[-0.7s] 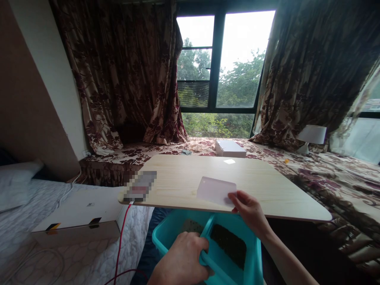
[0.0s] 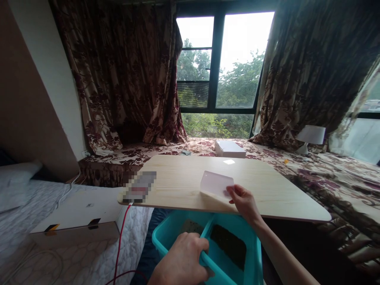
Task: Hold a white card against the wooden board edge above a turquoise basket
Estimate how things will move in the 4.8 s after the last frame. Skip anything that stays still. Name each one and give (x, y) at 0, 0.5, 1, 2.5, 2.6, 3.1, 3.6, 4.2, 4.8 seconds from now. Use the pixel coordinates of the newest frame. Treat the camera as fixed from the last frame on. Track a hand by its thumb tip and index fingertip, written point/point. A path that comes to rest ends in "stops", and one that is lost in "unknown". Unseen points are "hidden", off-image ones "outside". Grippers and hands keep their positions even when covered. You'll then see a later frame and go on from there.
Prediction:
white translucent plastic card: (217, 186) (210, 190) (222, 183) (215, 183) (215, 183) (214, 184) (212, 184) (208, 187) (211, 192)
turquoise two-compartment basket: (208, 247) (205, 249) (195, 247) (196, 247) (196, 247) (196, 247) (190, 245) (186, 244) (183, 243)
left hand: (207, 273)/(201, 264) (205, 276)/(200, 266) (193, 274)/(190, 266) (195, 277)/(193, 267) (195, 276)/(193, 266) (194, 277)/(192, 267) (189, 268)/(183, 261) (185, 264)/(179, 259) (182, 264)/(174, 258)
right hand: (227, 187)/(226, 192) (222, 192)/(222, 197) (231, 183)/(230, 188) (224, 183)/(224, 187) (225, 183)/(225, 188) (224, 184)/(224, 188) (222, 183)/(223, 188) (217, 184)/(219, 190) (219, 186)/(222, 194)

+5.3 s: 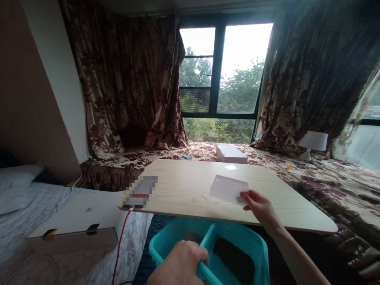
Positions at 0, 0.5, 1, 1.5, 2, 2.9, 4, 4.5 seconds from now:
white translucent plastic card: (229, 190) (225, 195) (223, 197) (217, 202) (223, 192) (218, 199) (220, 194) (219, 194)
turquoise two-compartment basket: (210, 255) (218, 249) (218, 255) stops
left hand: (202, 277)/(205, 260) (218, 276)/(214, 280) outside/(214, 281) outside/(216, 279) outside/(212, 284) outside/(214, 281) outside/(213, 281) outside/(215, 280)
right hand: (239, 191)/(239, 195) (235, 195)/(235, 201) (233, 197)/(232, 202) (228, 203)/(228, 209) (233, 194)/(233, 199) (229, 199)/(229, 205) (229, 194)/(230, 201) (229, 195)/(231, 203)

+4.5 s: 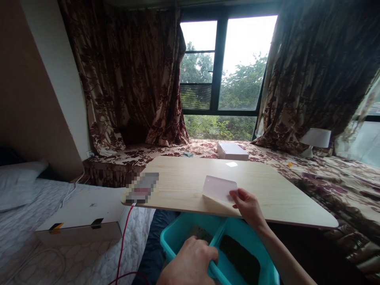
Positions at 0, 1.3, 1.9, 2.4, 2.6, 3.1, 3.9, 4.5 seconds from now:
white translucent plastic card: (220, 190) (219, 188) (223, 189) (222, 190) (220, 191) (216, 196) (221, 189) (220, 189)

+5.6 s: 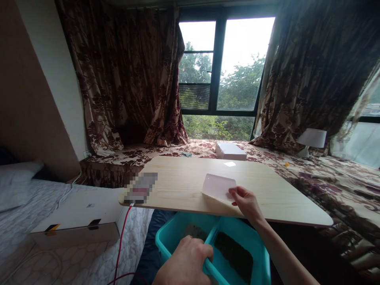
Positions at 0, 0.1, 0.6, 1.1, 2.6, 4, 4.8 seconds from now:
white translucent plastic card: (220, 188) (222, 184) (215, 187) (219, 190) (210, 201) (219, 188) (217, 191)
turquoise two-compartment basket: (213, 249) (213, 250) (211, 239) hidden (212, 245) (212, 248) (212, 250)
left hand: (210, 284)/(208, 270) (210, 283)/(208, 269) (211, 259)/(208, 258) unknown
right hand: (230, 189)/(229, 193) (231, 186)/(230, 189) (224, 187)/(223, 191) (229, 190)/(229, 195) (223, 199)/(222, 205) (229, 189)/(228, 193) (227, 191)/(227, 196)

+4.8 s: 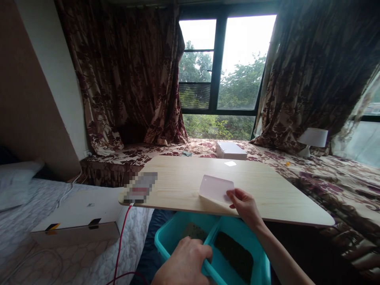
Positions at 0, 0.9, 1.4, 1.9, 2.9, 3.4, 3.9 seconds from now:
white translucent plastic card: (217, 191) (218, 187) (215, 189) (211, 193) (214, 190) (213, 194) (237, 177)
turquoise two-compartment basket: (212, 249) (212, 249) (213, 249) (212, 249) (212, 248) (213, 245) (202, 252)
left hand: outside/(208, 271) outside/(210, 269) outside/(210, 269) outside/(210, 269) outside/(209, 270) (209, 280)/(210, 263) (191, 284)/(191, 276)
right hand: (227, 190)/(227, 196) (227, 188)/(227, 193) (225, 189)/(225, 195) (220, 192)/(221, 199) (224, 189)/(226, 196) (222, 194)/(223, 200) (249, 182)/(248, 182)

